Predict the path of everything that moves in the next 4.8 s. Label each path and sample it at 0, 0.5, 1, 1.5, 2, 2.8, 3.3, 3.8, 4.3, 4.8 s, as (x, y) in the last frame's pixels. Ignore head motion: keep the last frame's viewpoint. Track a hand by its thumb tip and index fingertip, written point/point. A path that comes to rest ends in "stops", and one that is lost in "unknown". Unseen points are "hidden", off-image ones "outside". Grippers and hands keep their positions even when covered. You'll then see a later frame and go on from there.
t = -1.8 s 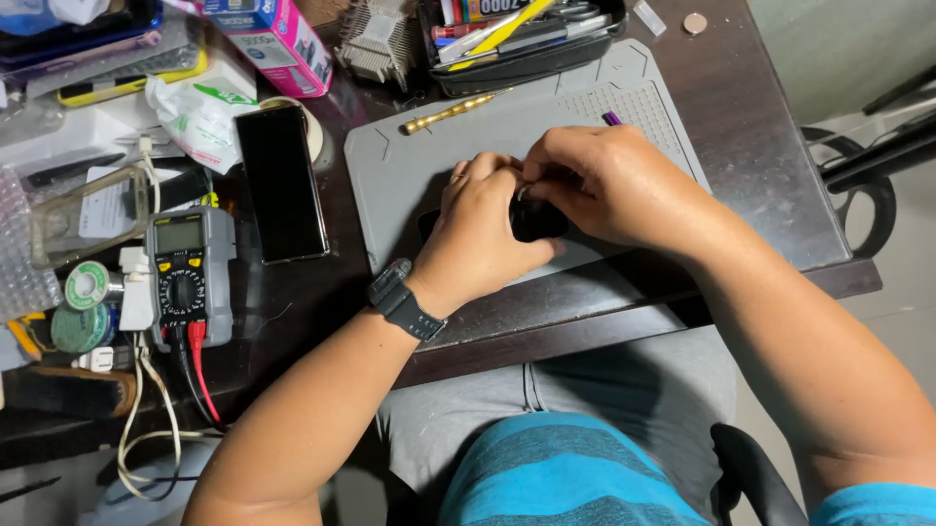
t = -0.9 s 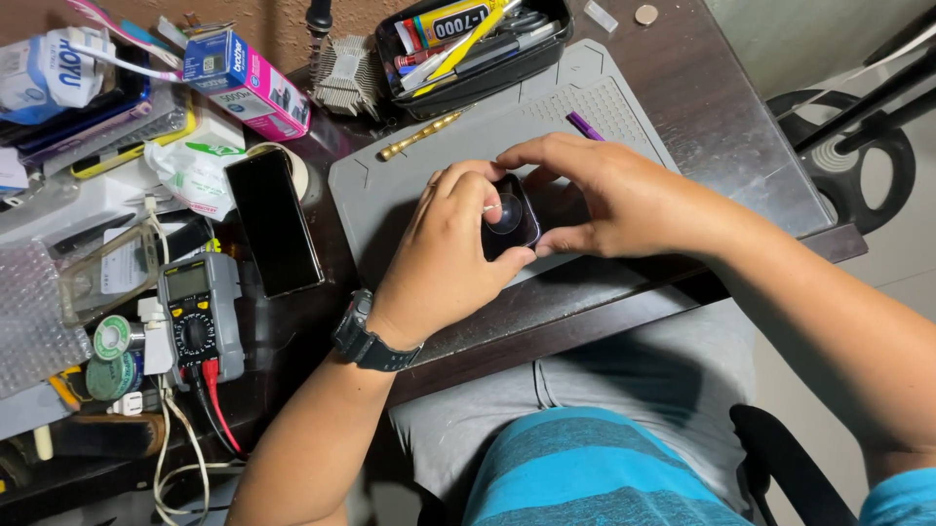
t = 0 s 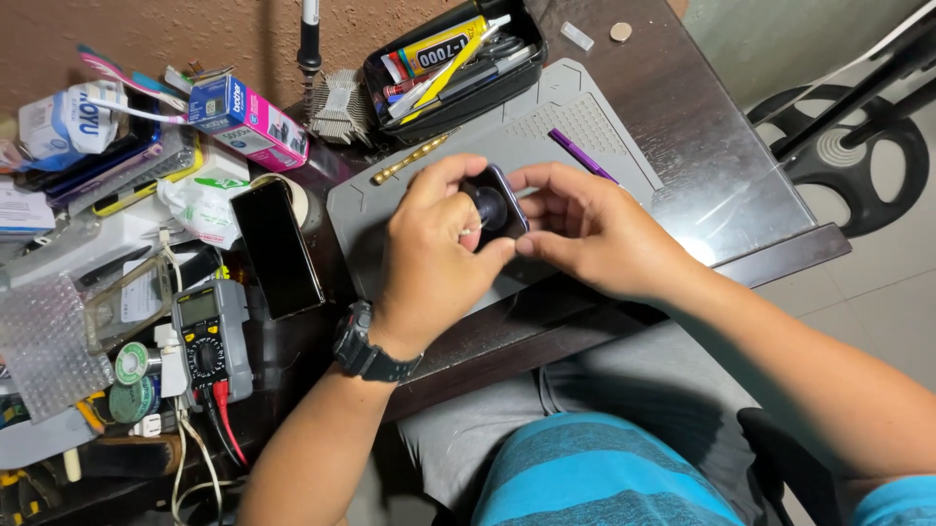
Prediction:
dark smartphone with rounded corners: (465, 218) (440, 199) (445, 204) (447, 209) (450, 209) (454, 206) (452, 215) (458, 213) stops
clear suction cup with metal ring: (487, 210) (460, 186) (470, 197) (473, 200) (477, 200) (483, 199) (491, 202) (496, 199) (500, 194) (500, 193)
purple craft knife: (592, 167) (592, 167) (592, 167) (592, 167) (592, 167) (592, 167) (592, 167) (592, 167) (592, 167) (544, 208)
left hand: (499, 241)/(462, 247) (479, 216)/(442, 228) (486, 220)/(463, 233) (486, 222)/(462, 236) (489, 221)/(465, 240) (496, 219)/(473, 239) (500, 218)/(491, 229) (502, 218)/(500, 217) (513, 221)/(497, 227) (508, 215)/(498, 219)
right hand: (521, 246)/(502, 191) (494, 218)/(453, 123) (502, 228)/(466, 143) (506, 230)/(470, 147) (510, 231)/(473, 146) (516, 233)/(478, 147) (523, 238)/(491, 160) (533, 232)/(503, 154) (564, 212)/(533, 152) (602, 181)/(582, 150)

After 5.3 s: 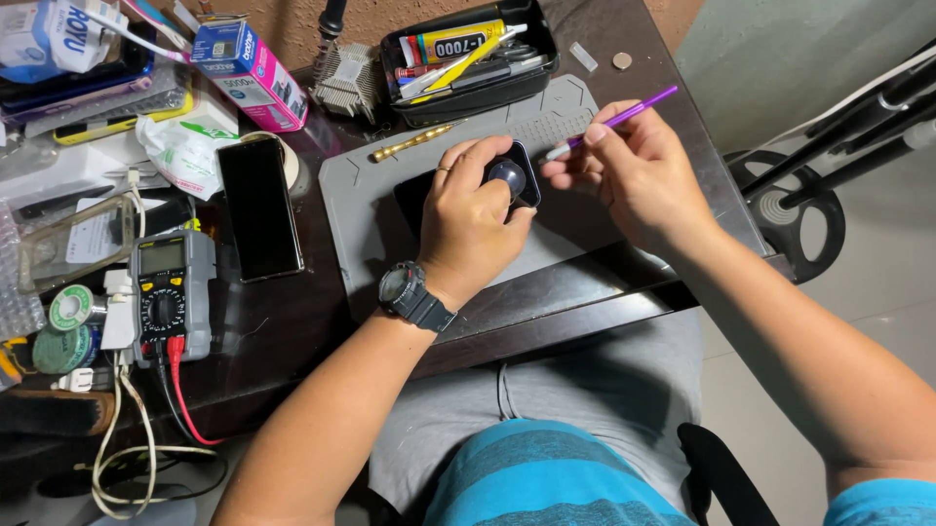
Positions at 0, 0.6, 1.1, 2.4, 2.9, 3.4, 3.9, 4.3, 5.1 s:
purple craft knife: (611, 123) (614, 161) (614, 183) (580, 199) (612, 163) (613, 162) (615, 162) (616, 163) (582, 182)
right hand: (589, 126)/(595, 129) (562, 171)/(585, 160) (553, 178)/(581, 178) (549, 186)/(567, 186) (551, 178)/(571, 176) (547, 180)/(567, 172) (550, 173)/(572, 170) (549, 174)/(571, 172) (544, 186)/(553, 177)

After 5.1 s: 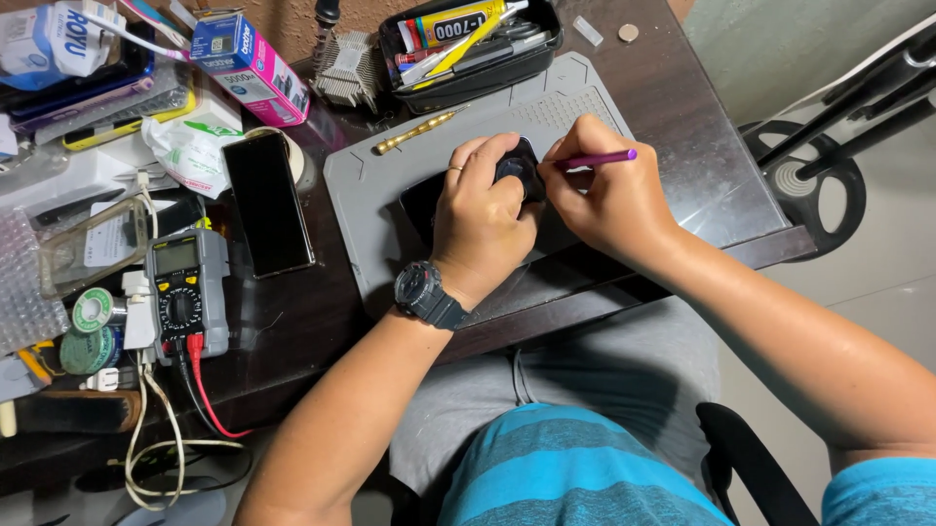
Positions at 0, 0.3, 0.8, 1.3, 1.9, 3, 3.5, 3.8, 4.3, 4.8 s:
purple craft knife: (591, 161) (593, 158) (590, 166) (616, 139) (619, 138) (620, 156) (558, 204) (594, 149) (609, 137) (612, 138)
left hand: (521, 189)/(512, 198) (524, 187)/(506, 194) (516, 188)/(500, 204) (515, 188)/(498, 207) (516, 191)/(496, 204) (514, 192)/(497, 204) (505, 188)/(494, 202) (514, 191)/(485, 212) (512, 196)/(480, 222) (514, 194)/(479, 228)
right hand: (552, 167)/(561, 157) (548, 162)/(559, 153) (545, 169)/(555, 160) (547, 159)/(565, 156) (545, 158)/(567, 153) (555, 166)/(574, 170) (543, 181)/(551, 182) (539, 168)/(561, 172) (538, 166)/(566, 165) (539, 169)/(568, 164)

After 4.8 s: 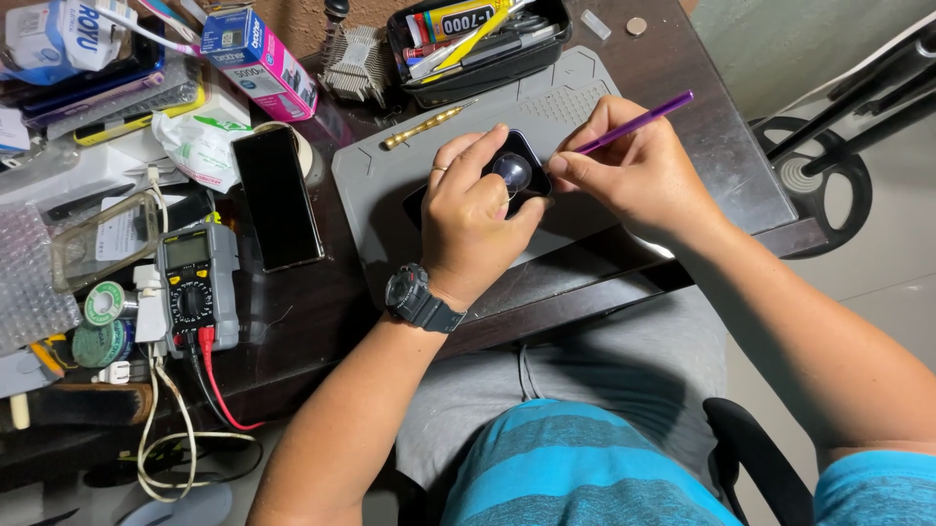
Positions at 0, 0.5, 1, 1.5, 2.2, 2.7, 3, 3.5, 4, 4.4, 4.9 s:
dark smartphone with rounded corners: (477, 187) (479, 187) (482, 187) (483, 188) (480, 194) (485, 191) (485, 190) (491, 191) (495, 201) stops
clear suction cup with metal ring: (510, 172) (514, 172) (517, 172) (518, 173) (515, 175) (517, 175) (517, 174) (516, 179) (535, 187) stops
purple craft knife: (623, 130) (629, 120) (626, 119) (614, 138) (597, 142) (622, 118) (619, 121) (668, 105) (635, 148) (632, 154) (608, 117)
left hand: (524, 187)/(489, 221) (535, 189)/(497, 215) (539, 187)/(501, 211) (536, 184)/(503, 211) (519, 187)/(509, 196) (538, 189)/(509, 199) (539, 185)/(510, 201) (545, 198)/(496, 216) (552, 205)/(531, 203) (547, 209)/(533, 198) (552, 214)/(524, 206)
right hand: (550, 162)/(579, 157) (554, 145)/(588, 145) (551, 146)/(585, 145) (555, 152)/(572, 157) (551, 155)/(561, 151) (546, 154)/(562, 147) (548, 150)/(565, 143) (587, 128)/(601, 133) (585, 185)/(586, 179) (584, 186)/(582, 180) (598, 176)/(607, 148)

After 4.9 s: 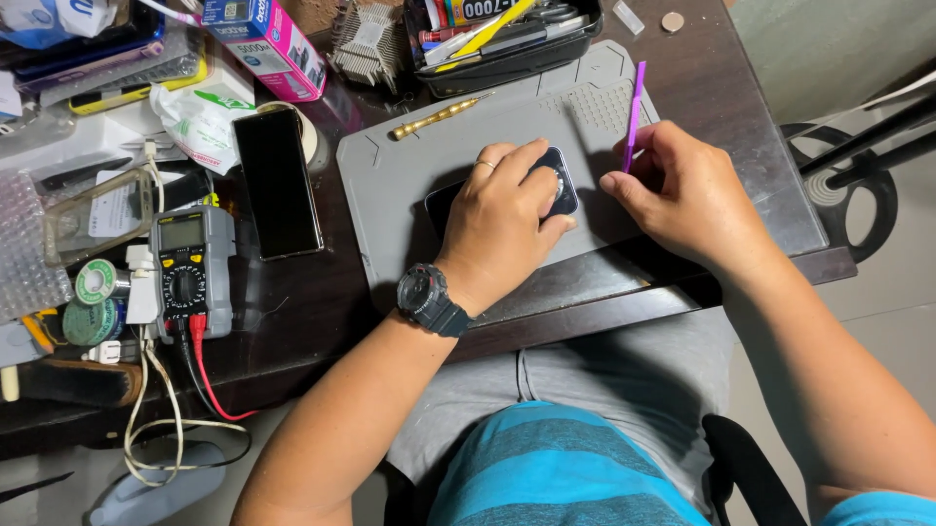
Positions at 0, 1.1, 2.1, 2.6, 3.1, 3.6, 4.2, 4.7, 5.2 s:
clear suction cup with metal ring: (551, 186) (545, 180) (545, 180) (545, 180) (545, 180) (545, 180) (548, 188) (550, 194) (578, 201)
purple craft knife: (633, 121) (581, 140) stops
left hand: (564, 221)/(535, 211) (496, 240)/(497, 160) (479, 242)/(505, 170) (474, 233)/(509, 168) (471, 231)/(513, 165) (480, 236)/(509, 165) (477, 238)/(509, 171) (484, 239)/(510, 154) (490, 241)/(507, 168)
right hand: (616, 183)/(628, 154) (599, 189)/(594, 176) (622, 171)/(609, 146) (612, 224)/(608, 211) (618, 170)/(606, 156) (586, 192)/(576, 180) (577, 226)/(569, 217) (564, 180)/(567, 169) (568, 176)/(581, 175)

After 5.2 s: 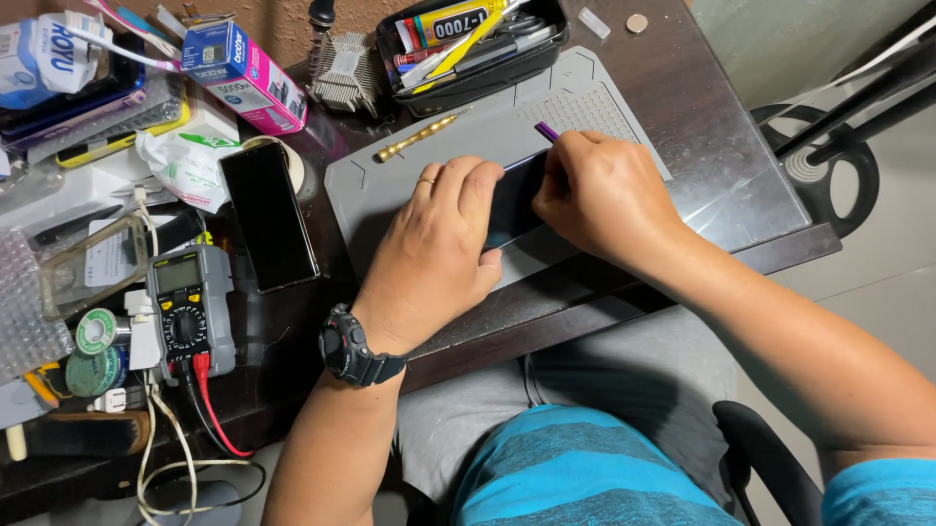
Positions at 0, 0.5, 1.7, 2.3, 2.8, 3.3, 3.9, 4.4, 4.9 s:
dark smartphone with rounded corners: (493, 207) (495, 202) (502, 197) (506, 205) (471, 193) (390, 108) (403, 118) stops
clear suction cup with metal ring: (568, 203) (595, 208) (593, 215) (593, 215) (593, 215) (593, 215) hidden hidden hidden
left hand: (486, 250)/(496, 179) (479, 248)/(484, 174) (472, 237)/(492, 172) (482, 209)/(486, 180) (450, 186)/(457, 154) (343, 114)/(338, 86) (369, 121)/(353, 84) stops
right hand: (556, 180)/(568, 178) (621, 196)/(624, 192) (617, 189)/(613, 186) (567, 230)/(571, 147) (543, 161)/(514, 159) (476, 139)/(466, 127) (477, 164)/(476, 137) (476, 170)/(475, 140) (479, 163)/(468, 143)

